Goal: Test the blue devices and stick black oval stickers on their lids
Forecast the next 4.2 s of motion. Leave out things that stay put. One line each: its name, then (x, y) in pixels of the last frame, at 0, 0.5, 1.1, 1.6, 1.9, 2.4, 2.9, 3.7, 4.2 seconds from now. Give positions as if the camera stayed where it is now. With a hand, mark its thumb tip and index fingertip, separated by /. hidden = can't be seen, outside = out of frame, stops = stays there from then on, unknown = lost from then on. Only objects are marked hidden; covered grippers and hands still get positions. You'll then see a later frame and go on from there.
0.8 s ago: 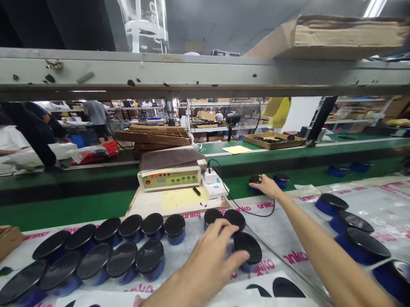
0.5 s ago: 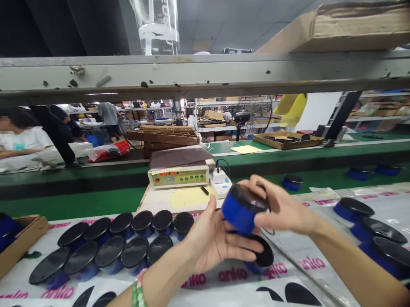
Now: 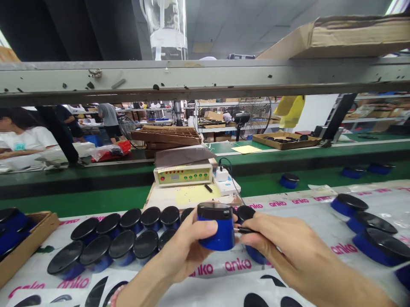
blue device with black lid: (215, 226) (216, 232) (233, 236) (223, 231) (240, 243) (242, 249) (242, 249) (242, 249) hidden
blue device with black lid: (290, 181) (290, 181) (290, 181) (290, 181) (290, 181) (280, 181) (260, 209) hidden hidden
black charging cable: (240, 198) (264, 214) (257, 219) (294, 208) (263, 216) (267, 210) (267, 205) (251, 205) (256, 221)
left hand: (219, 224)/(225, 210) (234, 249)/(213, 206) (228, 263)/(283, 280) (232, 246)/(226, 205) (247, 261)/(238, 219) (234, 215)/(225, 203) (234, 201)/(247, 198) (233, 238)/(221, 208) (237, 265)/(265, 274)
right hand: (249, 236)/(243, 238) (247, 237)/(242, 243) (258, 252)/(254, 260) (283, 238)/(293, 247) (262, 252)/(264, 245) (274, 177)/(278, 176) (250, 225)/(250, 206) (254, 239)/(244, 237) (258, 255)/(250, 266)

